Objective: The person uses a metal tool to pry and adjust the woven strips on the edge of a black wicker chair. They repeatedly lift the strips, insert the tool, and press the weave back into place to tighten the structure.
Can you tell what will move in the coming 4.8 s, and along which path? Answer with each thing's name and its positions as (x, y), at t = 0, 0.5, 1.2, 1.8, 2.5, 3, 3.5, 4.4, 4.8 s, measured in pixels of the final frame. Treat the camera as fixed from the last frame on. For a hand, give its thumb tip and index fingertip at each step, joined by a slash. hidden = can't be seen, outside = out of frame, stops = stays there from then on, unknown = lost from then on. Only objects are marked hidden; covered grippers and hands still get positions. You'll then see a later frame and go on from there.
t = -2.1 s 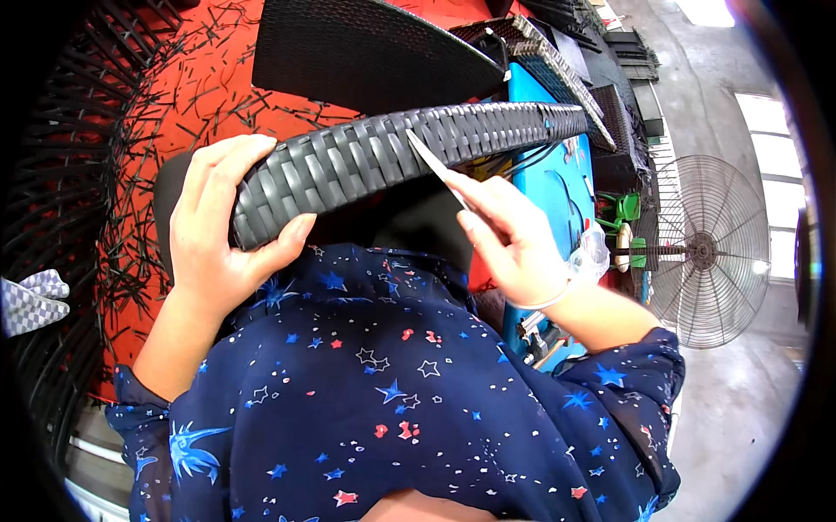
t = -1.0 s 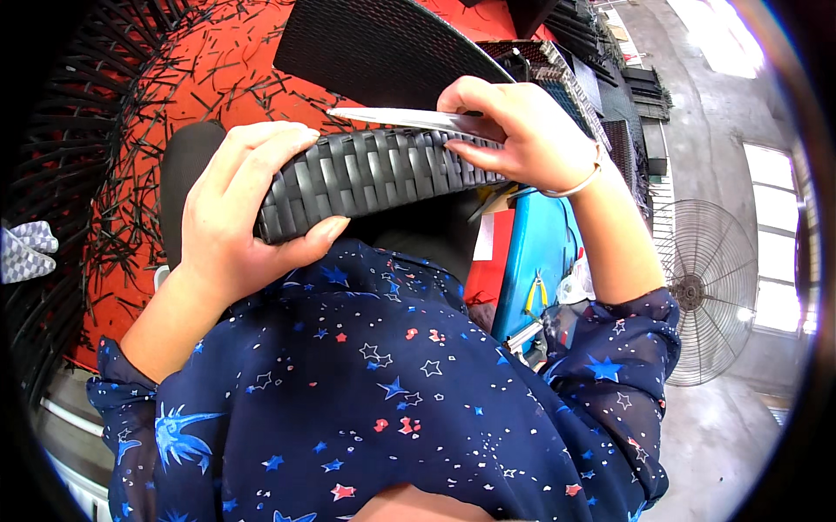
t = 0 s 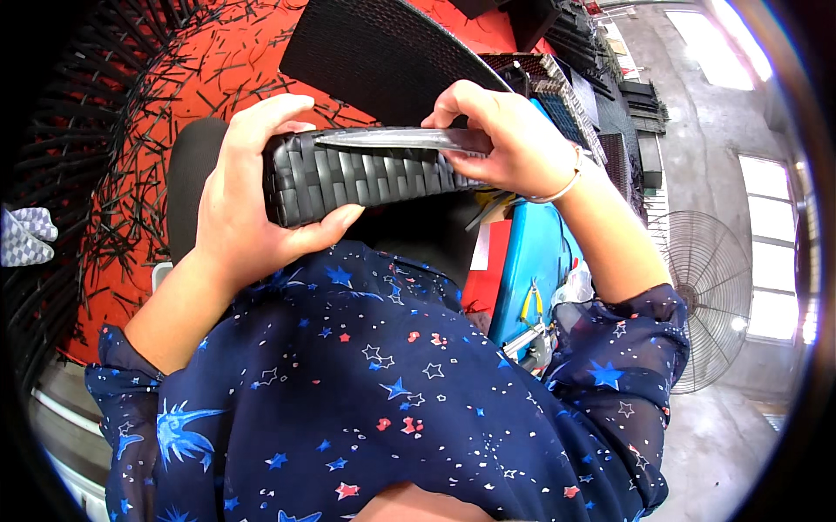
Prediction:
black woven wicker chair panel: (398, 170) (417, 160) (440, 155) (444, 156) (427, 169) (432, 175) (432, 185) (428, 214) (427, 208)
flat pointed metal weaving tool: (405, 138) (487, 159) (475, 183) (495, 173) (429, 115) (426, 125) (434, 121) (414, 168) (423, 165)
left hand: (347, 201)/(311, 98) (341, 199)/(321, 115) (341, 189)/(324, 112) (347, 197)/(331, 119) (351, 209)/(334, 126) (338, 215)/(340, 134) (366, 182)/(360, 143) (350, 179)/(364, 166) (365, 222)/(363, 160)
right hand: (448, 146)/(443, 121) (501, 220)/(490, 155) (496, 227)/(481, 190) (520, 201)/(507, 171) (455, 151)/(458, 120) (457, 160)/(456, 130) (457, 156)/(459, 136) (458, 174)/(457, 155) (460, 180)/(452, 148)

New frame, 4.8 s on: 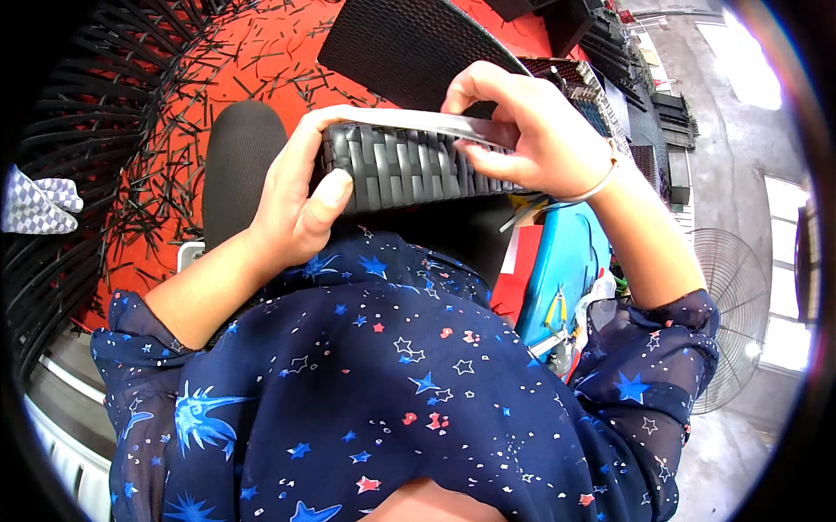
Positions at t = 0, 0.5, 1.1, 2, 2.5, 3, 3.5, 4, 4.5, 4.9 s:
black woven wicker chair panel: (425, 167) (432, 173) (437, 169) (425, 163) (443, 161) (450, 158) (455, 157) (468, 157) (464, 161) (506, 152)
flat pointed metal weaving tool: (425, 123) (409, 131) (391, 121) (372, 113) (365, 99) (375, 70) (370, 54) (673, 121) (616, 202) (600, 195)
left hand: (349, 173)/(359, 115) (363, 179)/(371, 114) (377, 181)/(374, 108) (380, 184)/(370, 101) (399, 197)/(371, 99) (405, 196)/(373, 98) (403, 203)/(375, 105) (363, 157)/(377, 108) (292, 107)/(300, 125) (483, 142)/(448, 106)
right hand: (466, 142)/(457, 106) (456, 140)/(444, 117) (446, 137)/(433, 106) (429, 129)/(424, 100) (418, 118)/(407, 87) (407, 120)/(408, 91) (369, 113)/(393, 104) (655, 127)/(629, 129) (606, 202)/(589, 202) (580, 196)/(567, 199)

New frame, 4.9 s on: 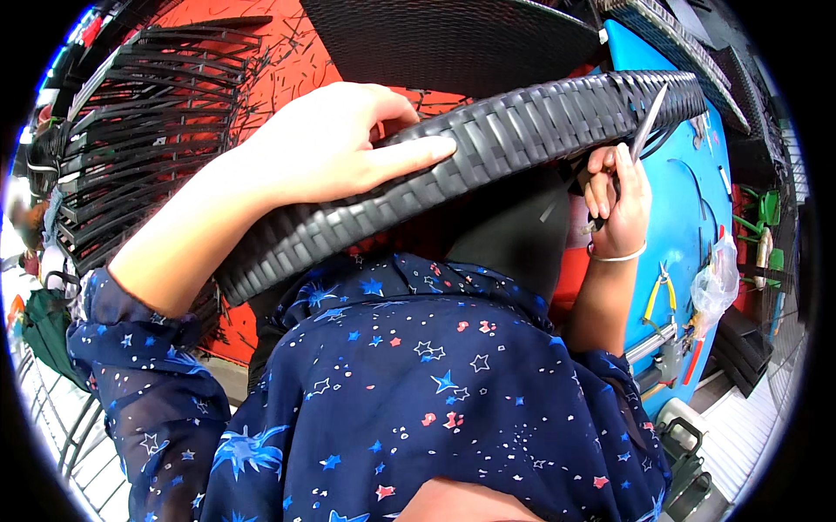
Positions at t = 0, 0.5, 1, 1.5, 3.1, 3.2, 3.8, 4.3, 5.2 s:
black woven wicker chair panel: (477, 146) (504, 129) (523, 117) (542, 108) (472, 133) (475, 132) (451, 178) (460, 200) (391, 203)
flat pointed metal weaving tool: (641, 138) (633, 139) (616, 144) (609, 145) (690, 192) (689, 192) hidden hidden hidden
left hand: (433, 154)/(403, 131) (432, 125)/(403, 127) (470, 108)/(449, 100) (491, 97)/(448, 93) (363, 135)/(360, 65) (353, 142)/(347, 82) (287, 230)/(336, 179) (295, 384)/(330, 287) (285, 376)/(322, 287)
right hand: (620, 149)/(606, 159) (612, 153)/(599, 160) (594, 159)/(585, 165) (587, 159)/(582, 168) (675, 187)/(663, 191) (676, 187)/(664, 191) (694, 247)/(704, 243) (697, 94)/(678, 97) (532, 117)/(555, 113)

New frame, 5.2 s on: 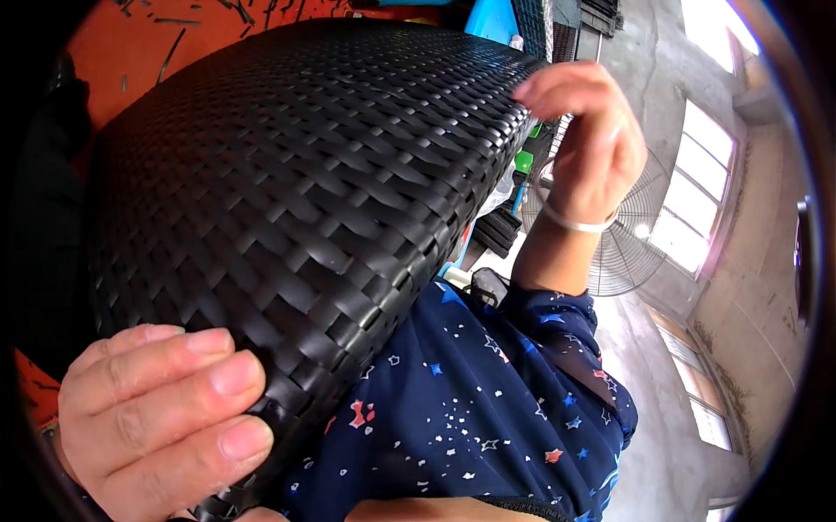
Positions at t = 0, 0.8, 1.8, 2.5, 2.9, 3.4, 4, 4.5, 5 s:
black woven wicker chair panel: (300, 202) (337, 201) (328, 201) (330, 204) (331, 201) (350, 228) (371, 243) (297, 230) (292, 239)
left hand: outside/(223, 422) outside/(249, 414) (319, 513)/(258, 394) outside/(196, 426) (241, 398)/(194, 284) (332, 316)/(268, 254) (296, 314)/(228, 233) (213, 339)/(151, 276) (197, 364)/(173, 238)
right hand: (542, 117)/(530, 101) (477, 212)/(471, 160) (489, 202)/(466, 159) (485, 195)/(479, 138) (477, 229)/(443, 155) (417, 223)/(403, 153) (478, 165)/(450, 50) (449, 152)/(491, 99) (428, 153)/(479, 99)

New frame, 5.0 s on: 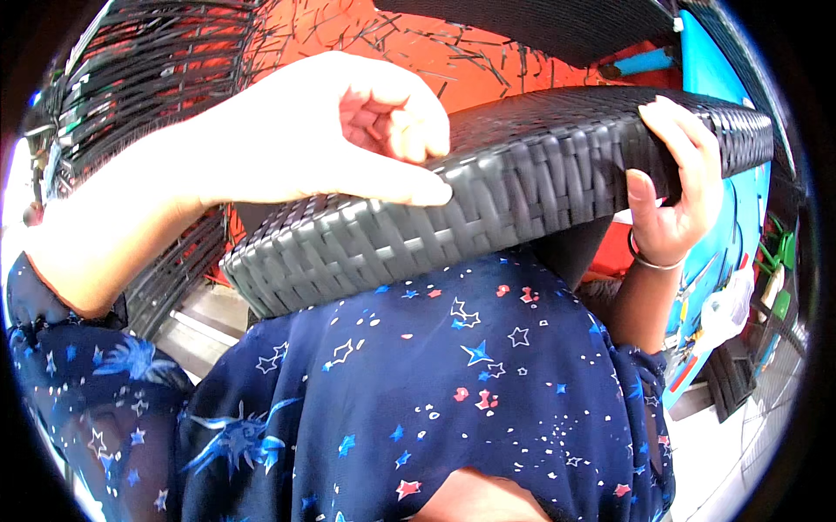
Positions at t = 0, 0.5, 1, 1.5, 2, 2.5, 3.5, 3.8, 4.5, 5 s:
black woven wicker chair panel: (503, 176) (408, 198) (453, 178) (444, 193) (446, 196) (434, 199) (407, 174) (396, 181) (336, 187) (335, 197)
left hand: (408, 207)/(431, 148) (291, 301)/(310, 171) (303, 279)/(299, 198) (291, 263)/(307, 207) (303, 273)/(316, 224) (304, 266)/(304, 210) (260, 176)/(283, 186) (267, 189)/(290, 194) (300, 265)/(298, 229) (310, 266)/(307, 235)
right hand: (621, 158)/(649, 109) (608, 225)/(637, 83) (681, 130)/(671, 93) (696, 142)/(683, 101) (695, 144)/(682, 101) (693, 143)/(680, 100) (630, 183)/(644, 131) (591, 240)/(600, 167) (395, 245)/(373, 204) (377, 255)/(362, 223)

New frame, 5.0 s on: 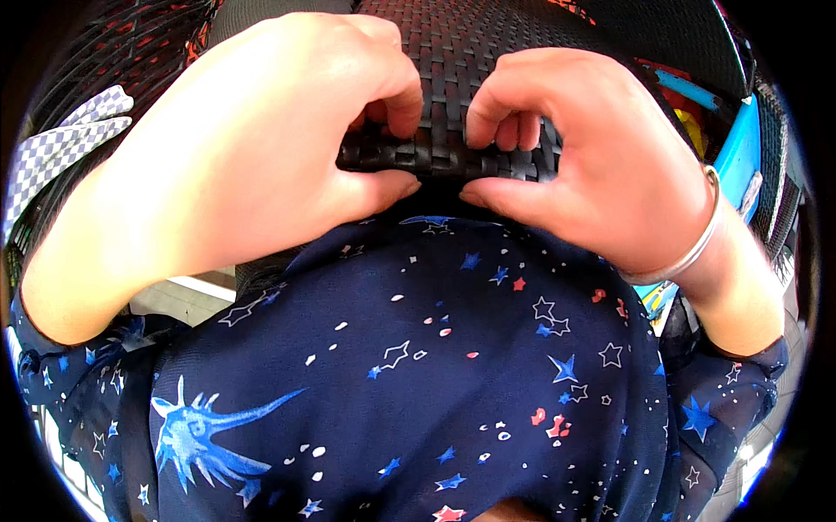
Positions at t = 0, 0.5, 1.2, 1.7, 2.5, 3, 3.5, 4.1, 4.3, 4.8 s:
black woven wicker chair panel: (455, 85) (455, 90) (470, 84) (514, 75) (502, 64) (555, 85) (554, 73) (553, 73) (556, 77) (546, 72)
left hand: (368, 175)/(384, 127) (370, 183)/(377, 134) (413, 157)/(422, 113) (426, 143)/(431, 101) (374, 171)/(366, 138) (360, 151)/(397, 75) (368, 114)/(387, 62) (335, 93)/(343, 45) (319, 114)/(336, 63) (300, 113)/(324, 78)
right hand: (490, 188)/(494, 141) (487, 193)/(497, 147) (486, 157)/(500, 111) (493, 139)/(498, 99) (460, 142)/(462, 85) (621, 204)/(642, 139) (601, 180)/(644, 129) (593, 185)/(643, 131) (591, 194)/(644, 140) (588, 206)/(644, 146)

